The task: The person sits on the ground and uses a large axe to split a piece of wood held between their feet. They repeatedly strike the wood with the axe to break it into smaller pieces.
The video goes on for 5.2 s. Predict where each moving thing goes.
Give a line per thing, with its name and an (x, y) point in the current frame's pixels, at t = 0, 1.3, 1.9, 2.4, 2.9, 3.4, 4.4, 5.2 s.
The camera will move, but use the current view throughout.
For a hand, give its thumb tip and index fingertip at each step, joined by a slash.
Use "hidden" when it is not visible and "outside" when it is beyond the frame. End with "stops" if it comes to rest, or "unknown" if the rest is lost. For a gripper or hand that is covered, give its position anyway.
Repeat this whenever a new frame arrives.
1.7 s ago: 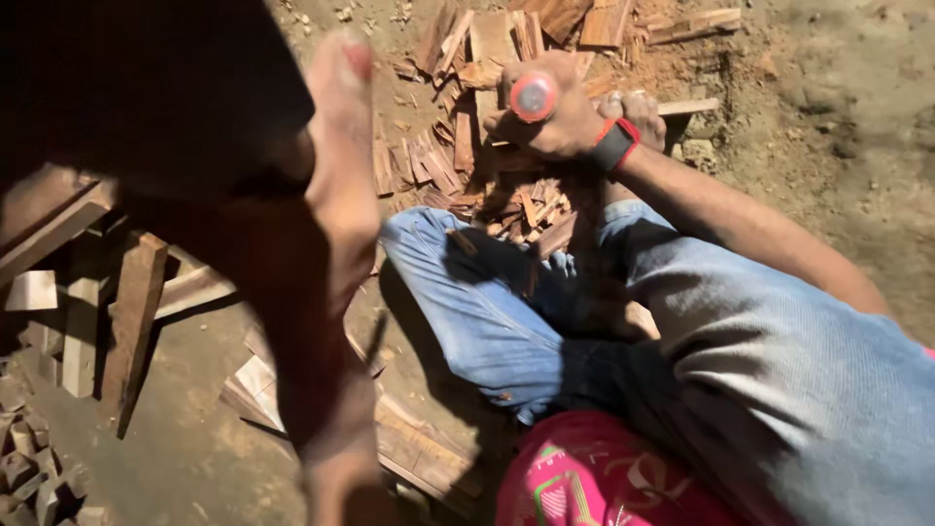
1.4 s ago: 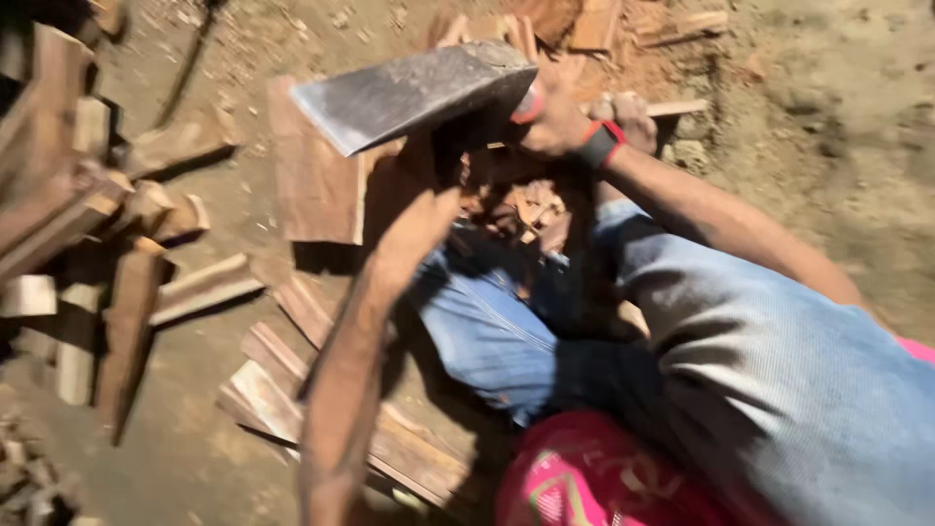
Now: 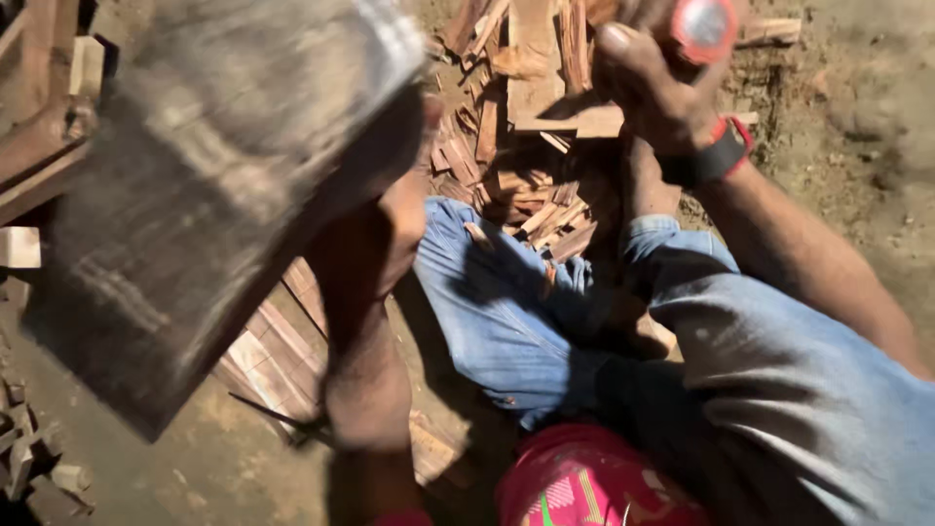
steel axe with wooden handle: (234, 197) (270, 157) (292, 154) (274, 157) (271, 153) (128, 186) (59, 90) (80, 380)
red-handled chisel: (698, 32) (563, 109) (709, 52) (625, 23) (618, 33) (584, 65) (544, 93) (576, 47)
thin wooden board: (602, 123) hidden (630, 144) (704, 113) stops
left hand: (418, 167)/(399, 126) (418, 127)/(369, 94) (407, 116)/(375, 107) (405, 119)/(377, 130) (400, 120)/(350, 110) (374, 122)/(343, 114) (371, 194)/(379, 166) (269, 233)/(213, 189)
right hand: (607, 51)/(616, 60) (584, 121)/(572, 100) (608, 103)/(597, 99) (555, 36)/(562, 45) (548, 28)/(566, 55) (517, 81)/(553, 74) (514, 122)/(532, 98) (527, 73)/(563, 74)

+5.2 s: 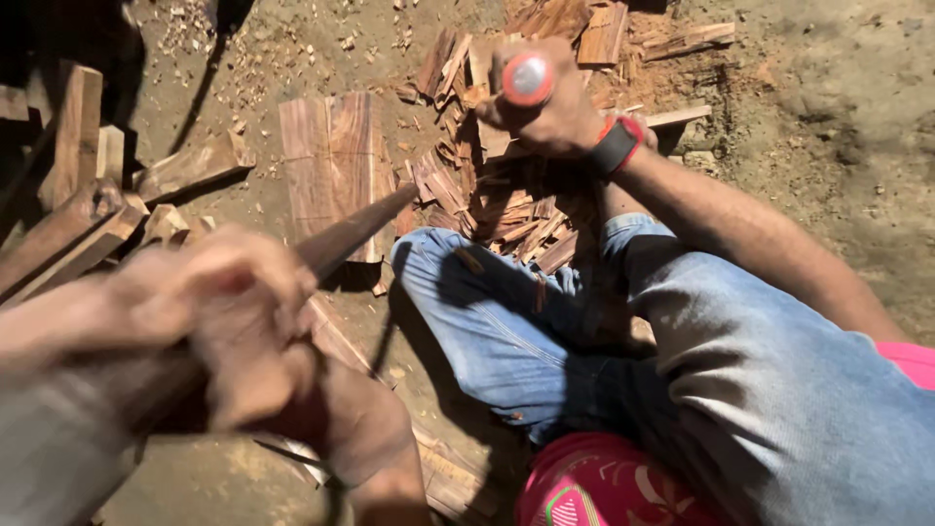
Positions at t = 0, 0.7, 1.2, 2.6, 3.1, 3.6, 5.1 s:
steel axe with wooden handle: (95, 416) (97, 130) (69, 305) (284, 216) (288, 248) (285, 227) (305, 152)
red-handled chisel: (526, 80) (511, 99) (518, 94) (565, 74) (538, 102) (533, 72) (463, 53)
left hand: (253, 276)/(202, 244) (226, 281)/(123, 258) (382, 232)/(313, 193) (374, 156)/(347, 163) (373, 172)/(351, 189) (380, 166)/(360, 173) (404, 173)/(395, 168)
right hand: (485, 109)/(518, 105) (487, 106)/(503, 106) (484, 114)/(510, 105) (551, 39)/(560, 51) (566, 39)/(584, 77) (501, 76)/(500, 81) (450, 85)/(438, 60)

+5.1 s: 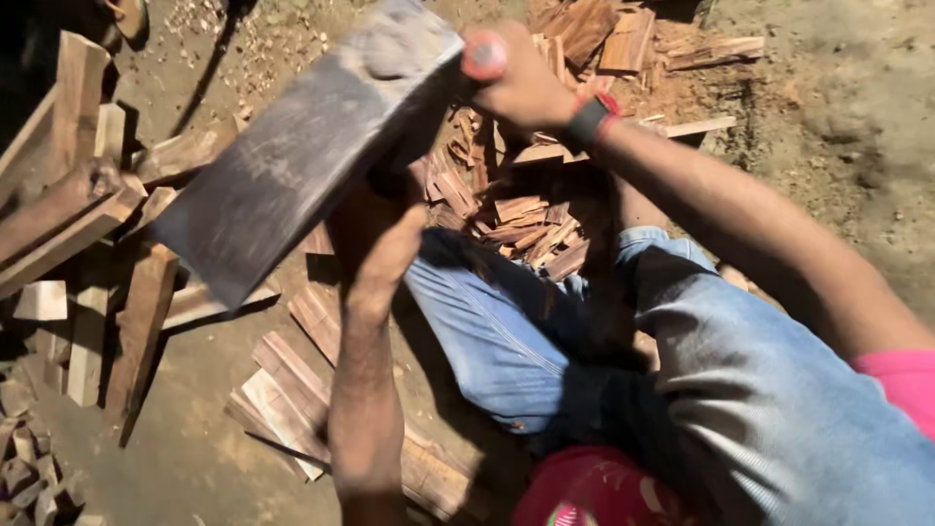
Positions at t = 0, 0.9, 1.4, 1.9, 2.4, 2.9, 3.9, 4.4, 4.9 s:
steel axe with wooden handle: (321, 153) (253, 265) (247, 261) (249, 258) (262, 254) (248, 242) (200, 230) (178, 142) (166, 188)
red-handled chisel: (484, 58) (562, 109) (563, 114) (557, 122) (552, 131) (546, 136) (553, 95) (540, 112) (535, 121)
left hand: (421, 179)/(411, 173) (350, 189)/(322, 201) (350, 184)/(321, 195) (352, 182)/(324, 197) (358, 178)/(338, 196) (355, 171)/(333, 189) (394, 184)/(377, 167) (404, 187)/(395, 144) (421, 171)/(394, 147)
right hand: (468, 90)/(458, 64) (555, 60)/(532, 49) (561, 58)/(551, 68) unknown

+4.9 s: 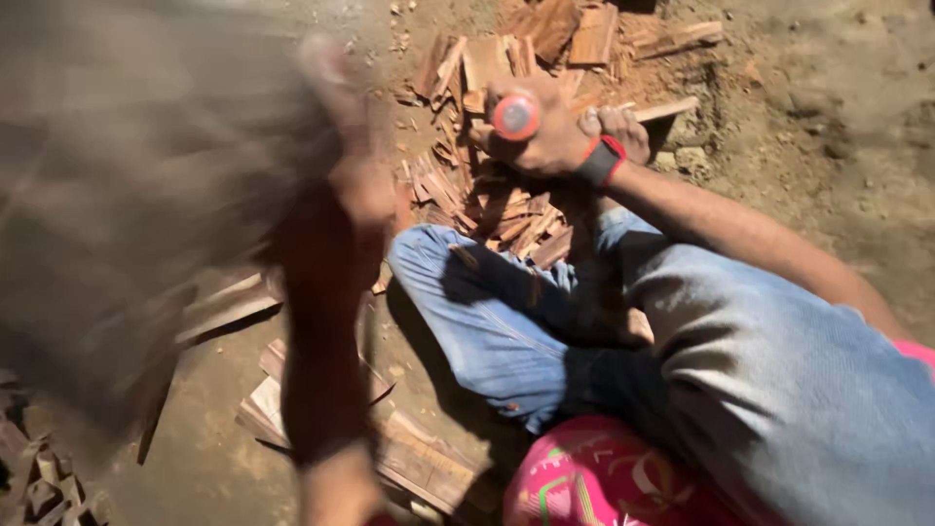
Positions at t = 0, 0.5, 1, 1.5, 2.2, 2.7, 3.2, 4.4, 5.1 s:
steel axe with wooden handle: (153, 183) (264, 189) (287, 225) (305, 226) (350, 122) (320, 124) (347, 169) (416, 144) (314, 220)
red-handled chisel: (514, 117) (473, 113) (551, 112) (556, 91) (545, 113) (521, 112) (560, 45) hidden (580, 51)
left hand: (398, 156)/(373, 139) (380, 152)/(356, 142) (373, 169)/(331, 165) (388, 170)/(359, 171) (433, 163)/(402, 163) (422, 186)/(396, 195) (420, 177)/(401, 193) (448, 178)/(426, 169) (348, 213)/(375, 191)
right hand: (492, 137)/(505, 116) (455, 137)/(466, 117) (590, 63)/(586, 76) (526, 82)/(528, 103) (502, 129)/(499, 81) (491, 137)/(496, 108) (547, 56)/(532, 48) (485, 170)/(470, 127) (547, 67)/(553, 69)

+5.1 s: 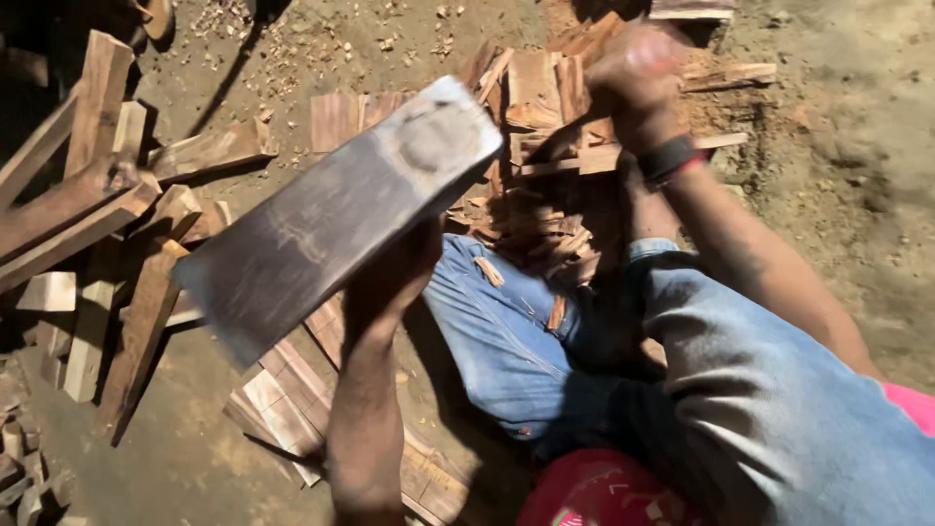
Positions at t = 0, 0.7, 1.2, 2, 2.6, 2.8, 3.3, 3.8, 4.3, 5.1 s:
steel axe with wooden handle: (343, 219) (224, 366) (312, 273) (363, 244) (366, 253) (369, 268) (309, 289) (283, 218) (303, 213) (427, 122)
red-handled chisel: (628, 76) (571, 144) (567, 148) (706, 113) (718, 77) (717, 70) (670, 89) (608, 114) (637, 78) (562, 135)
thin wooden board: (606, 156) (606, 156) (606, 156) (620, 168) (610, 160) (593, 159) (633, 150) (723, 129) stops
left hand: (379, 216)/(406, 195) (358, 272)/(325, 210) (448, 196)/(424, 172) (436, 166)/(420, 185) (428, 176)/(406, 189) (428, 194)/(396, 206) (399, 225)/(367, 234) (380, 158)/(354, 166) (408, 151)/(381, 159) (458, 190)/(446, 172)
right hand: (594, 89)/(598, 91) (533, 159)/(560, 149) (531, 157)/(554, 148) (598, 162)/(601, 146) (605, 136)/(617, 126) (630, 116)/(629, 110) unknown

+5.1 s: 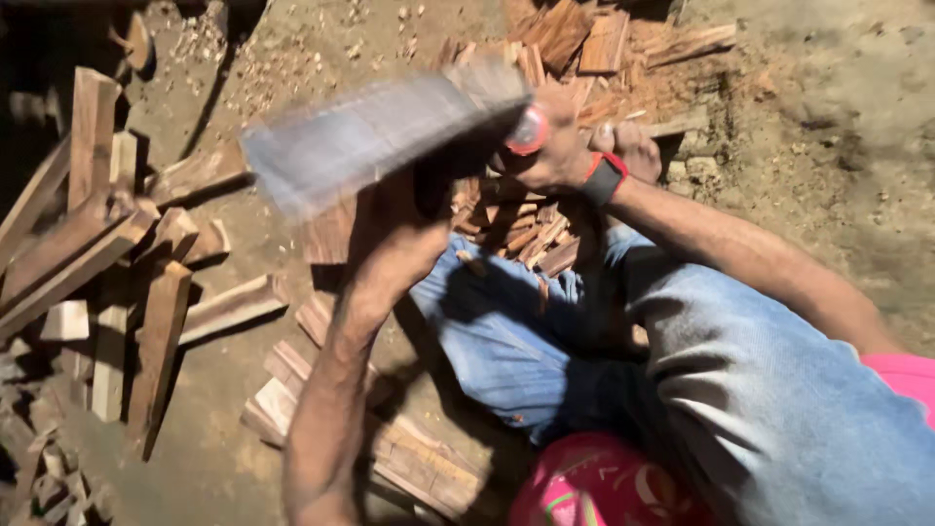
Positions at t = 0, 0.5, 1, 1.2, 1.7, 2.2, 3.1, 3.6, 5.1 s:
steel axe with wooden handle: (392, 131) (404, 196) (427, 155) (171, 185) (127, 166) (292, 232) (416, 163) (399, 186) (333, 225)
red-handled chisel: (526, 130) (528, 134) (519, 128) (516, 125) (518, 132) (534, 171) (524, 157) (518, 150) (648, 54)
thin wooden board: (657, 129) (657, 129) (657, 129) (657, 129) (657, 129) (657, 129) (657, 129) (657, 129) (604, 135)
left hand: (430, 193)/(416, 178) (452, 213)/(434, 188) (451, 219)/(433, 188) (372, 232)/(328, 197) (343, 227)/(277, 175) (422, 205)/(402, 188) (440, 212)/(424, 201) (441, 229)/(425, 214) (404, 159)/(391, 177)
right hand: (490, 148)/(489, 128) (485, 154)/(506, 141) (480, 141)/(503, 130) (483, 145)/(504, 134) (485, 162)/(505, 144) (501, 184)/(528, 173) (485, 166)/(482, 133) (485, 182)/(484, 142) (575, 122)/(572, 118)

